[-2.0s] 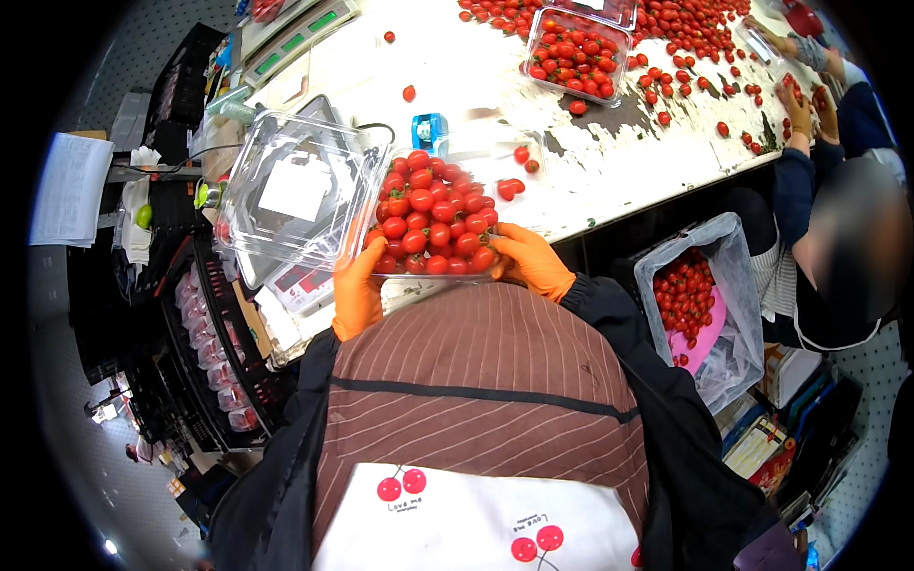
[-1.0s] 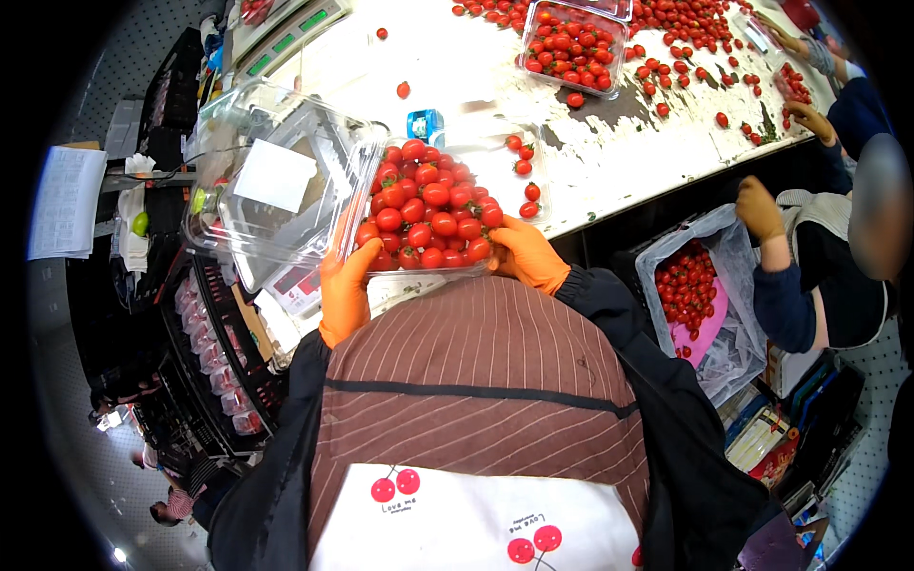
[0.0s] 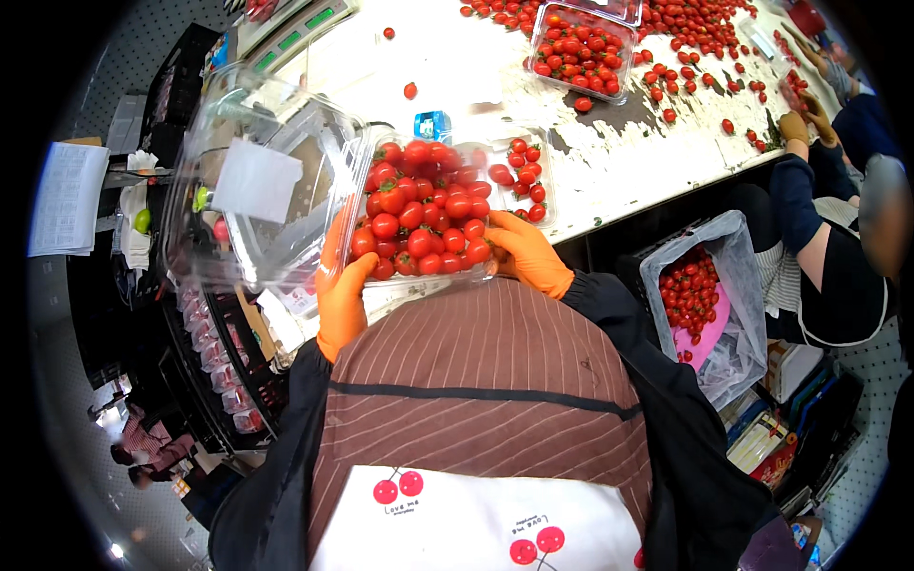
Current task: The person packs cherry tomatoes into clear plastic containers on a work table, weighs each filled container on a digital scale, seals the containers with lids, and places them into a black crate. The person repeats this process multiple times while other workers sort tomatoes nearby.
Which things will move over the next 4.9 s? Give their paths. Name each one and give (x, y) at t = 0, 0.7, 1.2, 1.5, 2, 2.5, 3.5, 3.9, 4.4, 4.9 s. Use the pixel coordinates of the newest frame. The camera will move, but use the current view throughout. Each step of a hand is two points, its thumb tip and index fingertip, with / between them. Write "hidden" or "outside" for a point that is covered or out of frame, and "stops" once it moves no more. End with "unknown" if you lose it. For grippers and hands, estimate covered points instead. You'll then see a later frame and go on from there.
clear plastic clamshell container with white label: (350, 200) (338, 215) (344, 214) (342, 210) (338, 207) (329, 211) (329, 214) (326, 209) (327, 202) (326, 210)
batch of red cherry tomatoes: (423, 211) (411, 227) (414, 227) (419, 222) (416, 219) (410, 223) (412, 222) (418, 219) (430, 207) (447, 205)
left hand: (369, 262)/(356, 221) (353, 269)/(345, 232) (359, 268)/(351, 237) (362, 268)/(353, 229) (355, 263)/(349, 221) (348, 266)/(339, 221) (337, 264)/(325, 219) (341, 261)/(329, 214) stops
right hand: (488, 231)/(472, 225) (478, 245)/(464, 238) (478, 245)/(463, 236) (483, 243)/(466, 232) (472, 237)/(454, 227) (467, 244)/(450, 233) (462, 248)/(446, 235) (467, 241)/(452, 229) (473, 228)/(457, 226) (467, 242)/(450, 235)

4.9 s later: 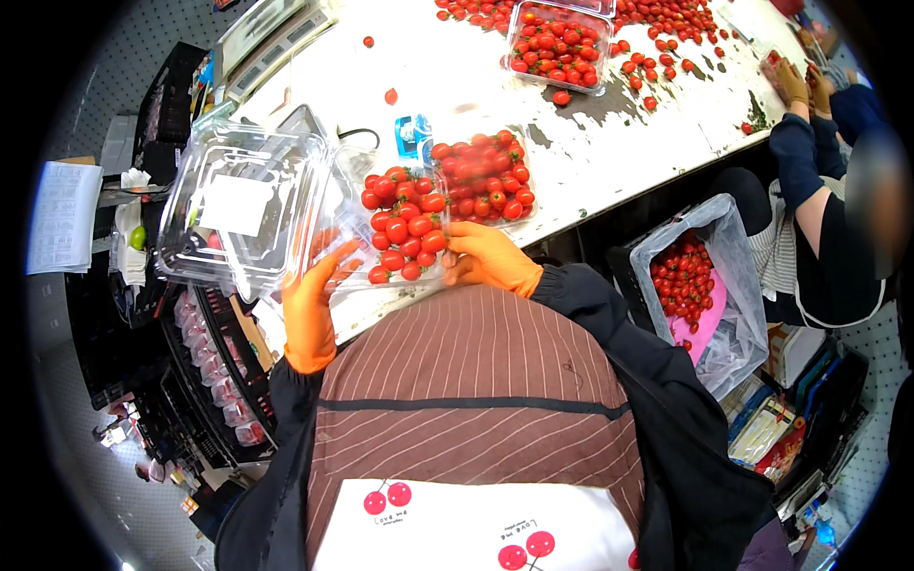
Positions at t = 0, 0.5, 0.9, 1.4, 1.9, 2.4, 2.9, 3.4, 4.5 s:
clear plastic clamshell container with white label: (311, 214) (313, 207) (301, 204) (307, 206) (309, 204) (320, 193) (329, 176) (321, 163) (471, 30)
batch of red cherry tomatoes: (431, 204) (451, 194) (460, 187) (468, 184) (472, 182) (477, 178) stops
left hand: (329, 257)/(318, 219) (328, 250)/(320, 217) (321, 254)/(308, 212) (324, 256)/(313, 215) (326, 247)/(317, 210) (340, 229)/(327, 191) (369, 230)/(346, 178) (358, 208)/(340, 163) (432, 100)/(406, 82)
right hand: (452, 240)/(436, 234) (451, 237)/(436, 233) (446, 239)/(431, 231) (445, 242)/(430, 237) (444, 241)/(427, 236) (447, 244)/(428, 237) (446, 243)/(424, 236) (446, 229)/(427, 219) (542, 222)/(541, 210)

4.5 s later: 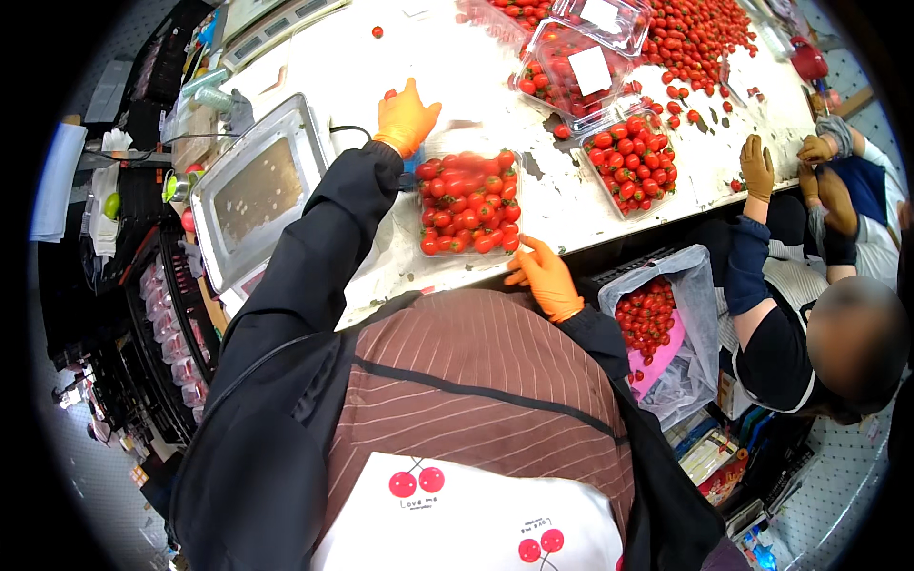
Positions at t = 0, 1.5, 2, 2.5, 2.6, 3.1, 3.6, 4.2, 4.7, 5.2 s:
clear plastic clamshell container with red label: (468, 203) (271, 186) (239, 207) (248, 196) (248, 196) (248, 196) (248, 196) (248, 196) (276, 188) (252, 189)
batch of red cherry tomatoes: (468, 204) (278, 179) (248, 196) (248, 196) (248, 196) (255, 188) (258, 183) (268, 184) stops
left hand: (433, 106)/(410, 83) (220, 282)/(224, 266) (175, 299)/(182, 280) (189, 261)/(190, 244) (221, 236)/(214, 219) (244, 194)/(238, 172) (270, 228)/(264, 213) (201, 218)/(199, 207) (195, 268)/(197, 264) (221, 202)/(202, 180)
right hand: (521, 251)/(522, 236) (304, 107)/(308, 104) (387, 135)/(383, 133) (361, 169)/(360, 158) (338, 179)/(334, 162) (276, 208)/(260, 204) (272, 195)/(257, 182) (270, 178)/(261, 168) (313, 123)/(319, 105) (310, 146)/(313, 153)

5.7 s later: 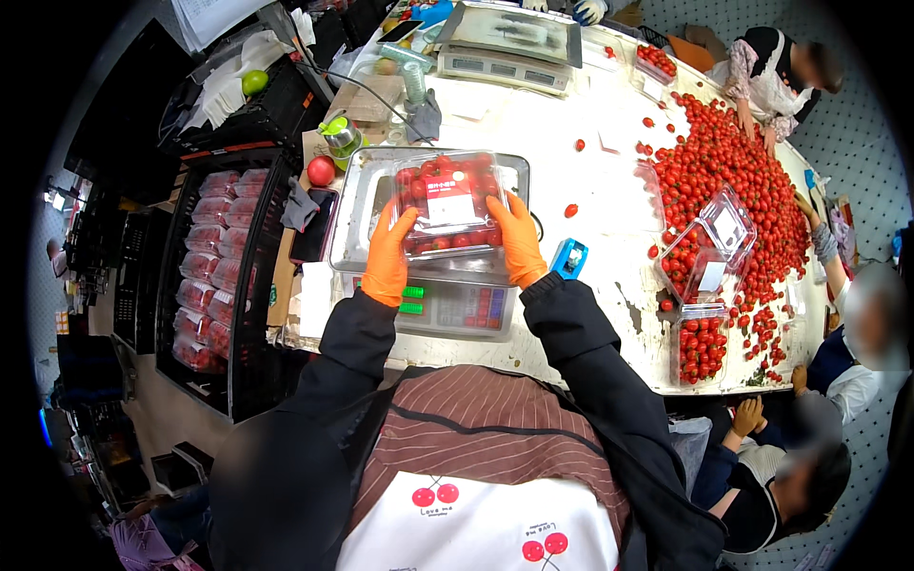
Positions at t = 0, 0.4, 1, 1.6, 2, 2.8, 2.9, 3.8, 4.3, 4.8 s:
strip of clear tape: hidden hidden hidden hidden hidden hidden hidden (543, 337) (435, 296) (438, 263)
left hand: (411, 225)/(413, 205) (402, 234)/(399, 204) (380, 237)/(384, 224) (385, 255)/(388, 237) (382, 263)/(386, 251) (546, 274)/(559, 289) (544, 272)/(556, 288) (569, 304)/(567, 305) (452, 237)/(441, 206) (449, 178)/(430, 158)
right hand: (495, 203)/(494, 193) (485, 219)/(505, 193) (502, 240)/(508, 221) (495, 251)/(498, 237) (558, 271)/(563, 254) (570, 270)/(565, 275) (565, 282)/(558, 285) (527, 354)/(525, 356) (439, 310)/(441, 313) (440, 278)/(446, 283)

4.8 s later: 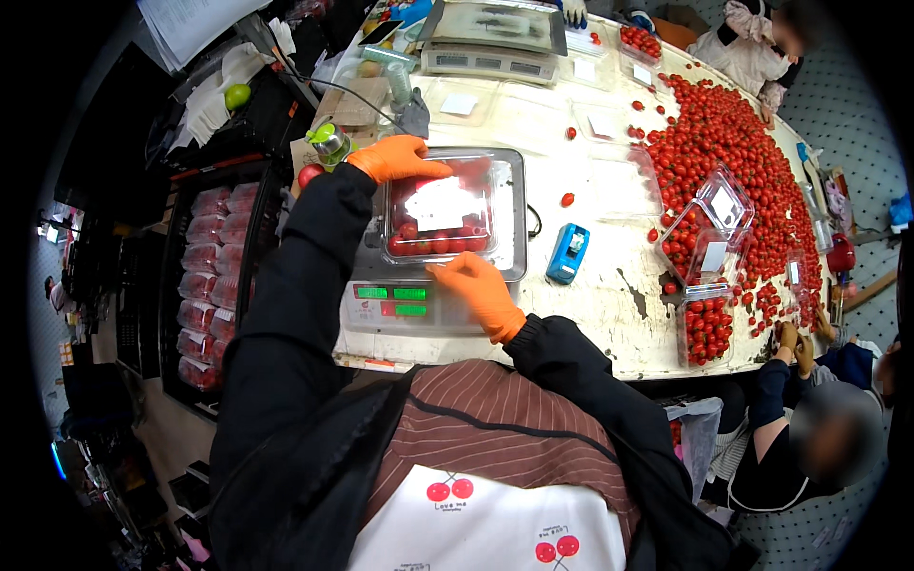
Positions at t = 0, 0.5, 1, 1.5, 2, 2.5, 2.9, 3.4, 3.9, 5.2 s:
clear plastic clamshell container with red label: (440, 207) (443, 263) (475, 289) (356, 253) (222, 365) (228, 392) (228, 392) (233, 390) (199, 417) (219, 513)
batch of red cherry tomatoes: (440, 210) (443, 265) (475, 291) (355, 254) (224, 367) (228, 393) (228, 393) (233, 391) (198, 418) (218, 513)
black plastic crate of tomato packs: (219, 288) (219, 288) (219, 288) (219, 288) (219, 288) (219, 288) (219, 288) (226, 309) (193, 346) (203, 436)
strip of clear tape: (437, 263) (528, 273) hidden hidden hidden hidden hidden hidden hidden hidden
left hand: (441, 177)/(420, 158) (371, 252)/(412, 257) (411, 291)/(470, 277) (301, 312)/(325, 271) (217, 387)/(213, 374) (228, 419)/(215, 412) (238, 453)/(241, 448) (206, 394)/(214, 389) (172, 417)/(180, 423) (219, 513)/(227, 517)
right hand: (440, 278)/(447, 282) (550, 284)/(553, 293) (529, 306)/(527, 310) (452, 296)/(455, 300) (415, 303)/(422, 320) (368, 348)/(378, 359) (330, 394)/(338, 403) (250, 370)/(263, 366) (235, 430)/(244, 428) (168, 375)/(173, 363)

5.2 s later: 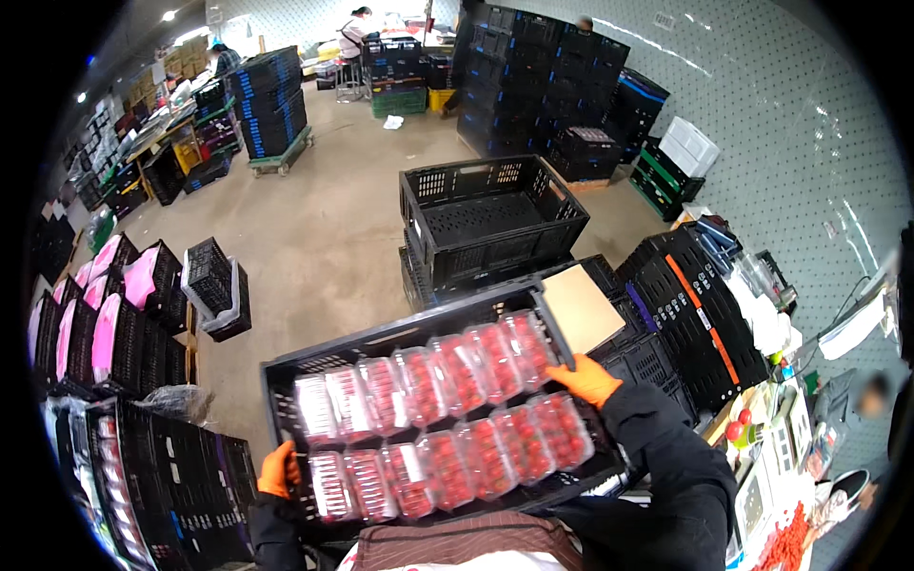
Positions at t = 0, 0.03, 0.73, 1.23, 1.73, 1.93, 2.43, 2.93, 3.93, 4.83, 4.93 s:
clear plastic clamshell container with red label: (333, 485) (316, 482) (192, 333) (236, 193) (334, 108) (376, 94) (460, 88) (525, 93) (574, 107) (592, 121) (592, 120)
batch of red cherry tomatoes: (333, 485) (316, 482) (192, 332) (236, 192) (335, 107) (376, 93) (460, 87) (525, 92) (575, 107) (592, 121) (592, 120)
black plastic crate of tomato packs: (443, 421) (428, 421) (262, 273) (301, 183) (382, 140) (419, 133) (485, 134) (555, 136) (587, 124) (613, 144) (612, 144)
left hand: (287, 443)/(290, 458) (274, 441)/(277, 457) (159, 331)/(159, 347) (209, 197)/(208, 206) (330, 100)/(326, 104) (374, 91)/(370, 94) (473, 89)/(468, 91) (531, 92)/(527, 94) (551, 108)/(552, 109) (596, 115)/(593, 117) (598, 113)/(594, 115)
right hand: (550, 371)/(562, 372) (535, 372)/(547, 373) (320, 220)/(335, 228) (356, 142)/(367, 152) (438, 126)/(443, 139) (466, 122)/(469, 135) (508, 129)/(508, 136) (594, 136)/(593, 143) (618, 115)/(620, 122) (652, 157)/(648, 159) (651, 158)/(646, 161)

